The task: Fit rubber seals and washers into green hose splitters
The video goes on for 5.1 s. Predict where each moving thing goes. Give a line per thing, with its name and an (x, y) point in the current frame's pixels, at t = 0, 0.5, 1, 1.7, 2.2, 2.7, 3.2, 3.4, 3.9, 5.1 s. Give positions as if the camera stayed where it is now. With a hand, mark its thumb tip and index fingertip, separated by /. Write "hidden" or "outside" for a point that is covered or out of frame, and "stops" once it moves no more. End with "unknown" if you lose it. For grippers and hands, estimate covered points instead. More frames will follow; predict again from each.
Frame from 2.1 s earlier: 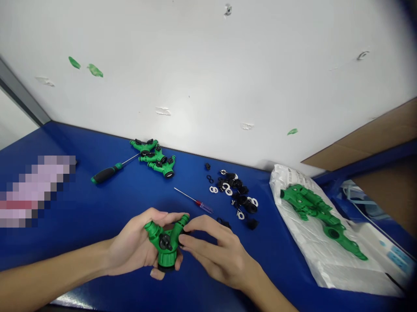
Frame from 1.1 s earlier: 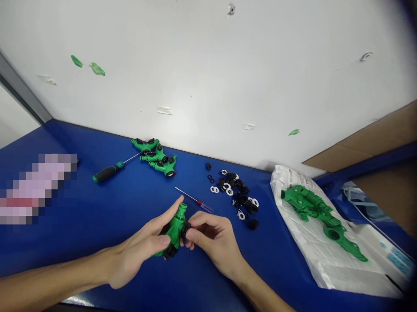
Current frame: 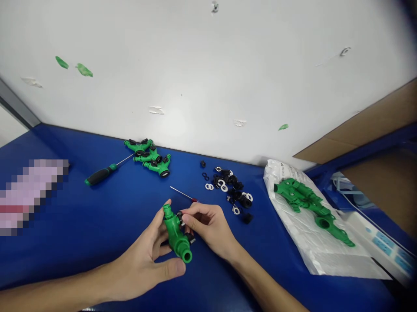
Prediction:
green hose splitter with black knobs: (176, 234) (165, 230) (165, 216) (162, 218) (163, 222) (164, 221) stops
black valve knob: (181, 218) (174, 222) (174, 207) (172, 209) (174, 212) stops
left hand: (181, 261)/(168, 199) (167, 248)/(174, 199) (162, 207)/(180, 197) (156, 209)/(178, 197) (158, 216)/(179, 205) (164, 219)/(178, 206) (163, 218)/(178, 203) (163, 218)/(178, 204) (163, 219)/(179, 199) (163, 220)/(179, 197)
right hand: (181, 217)/(179, 217) (172, 221)/(179, 225) (233, 199)/(230, 202) (181, 209)/(178, 213) (182, 213)/(180, 219) (179, 214)/(179, 226) (182, 213)/(177, 218) (183, 215)/(177, 220) (181, 215)/(180, 224) (179, 216)/(178, 221)

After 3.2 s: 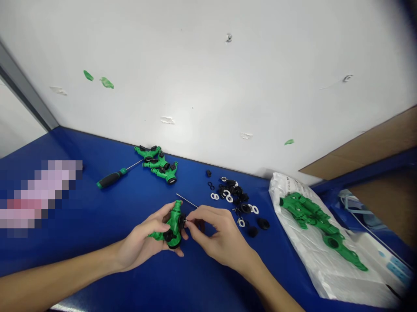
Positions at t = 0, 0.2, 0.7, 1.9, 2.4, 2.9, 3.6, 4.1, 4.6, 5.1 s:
green hose splitter with black knobs: (173, 227) (173, 227) (173, 228) (173, 226) (172, 225) (167, 212) (166, 207) stops
black valve knob: (182, 222) (182, 222) (182, 223) (182, 222) (180, 223) (176, 207) (174, 202) stops
small metal screw: (185, 221) (185, 221) hidden (185, 222) hidden hidden (177, 202) stops
small red-handled screwdriver: (188, 201) (188, 201) (188, 201) (188, 201) (188, 201) (200, 202) (207, 207) (207, 209) (204, 209) (204, 212)
left hand: (171, 225)/(186, 212) (171, 225)/(186, 213) (171, 227)/(187, 207) (171, 228)/(186, 206) (170, 229)/(183, 203) (166, 210)/(178, 192) (165, 205)/(176, 187) (166, 213)/(173, 189) (167, 207)/(174, 187) (168, 209)/(175, 189)
right hand: (189, 222)/(184, 226) (191, 223)/(185, 228) (189, 223)/(187, 233) (187, 224)/(185, 230) (186, 218)/(187, 234) (214, 208)/(212, 205) (228, 212)/(225, 206) (229, 211)/(224, 209) (221, 214)/(215, 213) (217, 216)/(212, 220)

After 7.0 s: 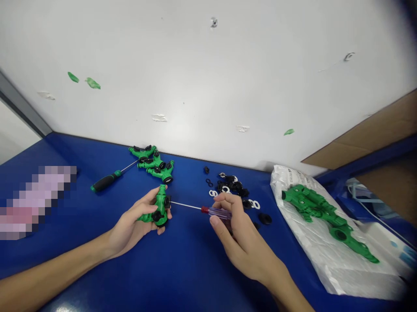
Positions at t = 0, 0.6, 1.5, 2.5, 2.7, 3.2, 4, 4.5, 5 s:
green hose splitter with black knobs: (159, 208) (162, 211) (160, 210) (159, 210) (159, 208) (132, 192) (142, 173) stops
small red-handled screwdriver: (201, 209) (201, 213) (197, 217) (198, 216) (195, 215) (216, 198) (202, 205) (197, 199) (197, 199)
green hose splitter without knobs: hidden hidden hidden hidden hidden hidden hidden (297, 197) (171, 215)
left hand: (160, 204)/(169, 186) (161, 207)/(171, 189) (163, 210)/(169, 187) (161, 206)/(170, 188) (161, 202)/(170, 187) (137, 184)/(131, 180) (143, 174)/(133, 163) (152, 195)/(150, 189) (177, 211)/(182, 210)
right hand: (211, 216)/(209, 209) (210, 220)/(207, 214) (203, 223)/(204, 226) (205, 221)/(196, 220) (200, 216)/(199, 226) (219, 196)/(218, 205) (202, 209)/(205, 209) (298, 200)/(296, 192) (180, 232)/(174, 220)

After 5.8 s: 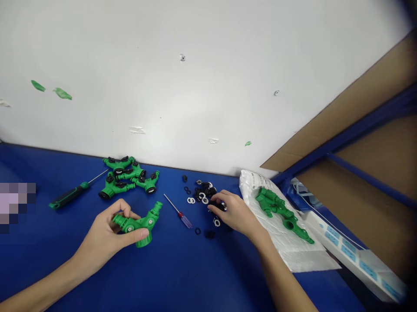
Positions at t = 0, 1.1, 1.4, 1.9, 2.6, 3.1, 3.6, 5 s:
green hose splitter without knobs: (139, 228) (142, 224) (142, 228) (142, 233) (141, 237) (137, 227) (132, 221) (139, 229)
white rubber washer: hidden (177, 211) (152, 223) (152, 227) (151, 235) (145, 223) (140, 213) hidden
black threaded adapter ring: hidden hidden hidden hidden hidden hidden (213, 191) (153, 223)
left hand: (147, 227)/(125, 221) (147, 221)/(142, 223) (144, 213)/(149, 205) (145, 216)/(152, 210) (143, 219)/(151, 210) (138, 211)/(145, 200) (135, 205)/(142, 198) (150, 230)/(156, 213)
right hand: (208, 205)/(210, 205) (181, 214)/(180, 208) (156, 230)/(151, 223) (154, 233)/(145, 222) (146, 231)/(145, 226) (182, 204)/(177, 198) (212, 191)/(212, 189) (146, 230)/(150, 213)

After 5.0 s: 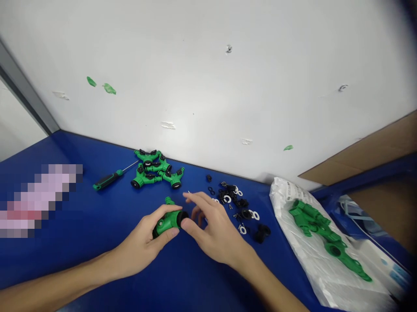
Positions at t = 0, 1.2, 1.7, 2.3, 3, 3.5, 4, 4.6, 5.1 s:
green hose splitter without knobs: (167, 222) (172, 230) (172, 228) (175, 235) (177, 242) (174, 238) (170, 220) (170, 226) (174, 237)
black threaded adapter ring: (182, 219) (186, 231) (186, 229) (190, 233) (192, 242) (191, 239) (181, 219) (183, 224) (186, 235)
white rubber washer: hidden (217, 202) (217, 202) (217, 202) (217, 202) (217, 202) (219, 204) (209, 219) (191, 233)
left hand: (179, 225)/(182, 209) (182, 236)/(187, 224) (182, 233)/(186, 224) (184, 240)/(188, 231) (188, 251)/(192, 242) (179, 245)/(189, 230) (176, 222)/(178, 208) (177, 227)/(181, 213) (181, 241)/(189, 227)
right hand: (176, 224)/(179, 209) (184, 249)/(181, 224) (193, 235)/(183, 220) (182, 239)/(192, 236) (185, 246)/(197, 247) (187, 231)/(199, 246) (220, 206)/(215, 203) (208, 223)/(208, 222) (199, 241)/(189, 238)

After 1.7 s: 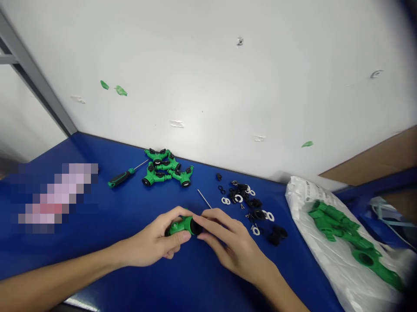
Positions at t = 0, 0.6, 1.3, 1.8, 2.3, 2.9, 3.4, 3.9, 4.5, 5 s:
green hose splitter without knobs: (182, 226) (185, 233) (187, 240) (184, 236) (179, 218) (179, 224) (184, 235) (183, 239) (184, 238) (182, 234)
black threaded adapter ring: (196, 227) (200, 231) (203, 241) (201, 238) (190, 218) (192, 222) (196, 234) (195, 238) (197, 239) (196, 233)
white rubber washer: (227, 202) (227, 202) (227, 202) (227, 202) (229, 203) (220, 218) (202, 231) (199, 236) (198, 238) (197, 233)
left hand: (192, 231)/(196, 223) (194, 238)/(198, 229) (199, 249)/(202, 240) (190, 243)/(199, 228) (186, 220)/(187, 206) (187, 226)/(190, 211) (192, 239)/(199, 226) (193, 242)/(203, 233) (192, 243)/(204, 232) (191, 237)/(201, 225)
right hand: (203, 234)/(193, 218) (192, 237)/(202, 234) (195, 244)/(207, 246) (197, 230)/(209, 245) (231, 206)/(225, 203) (219, 223)/(218, 221) (209, 240)/(200, 236) (204, 248)/(197, 240) (206, 249)/(199, 237) (206, 242)/(196, 234)

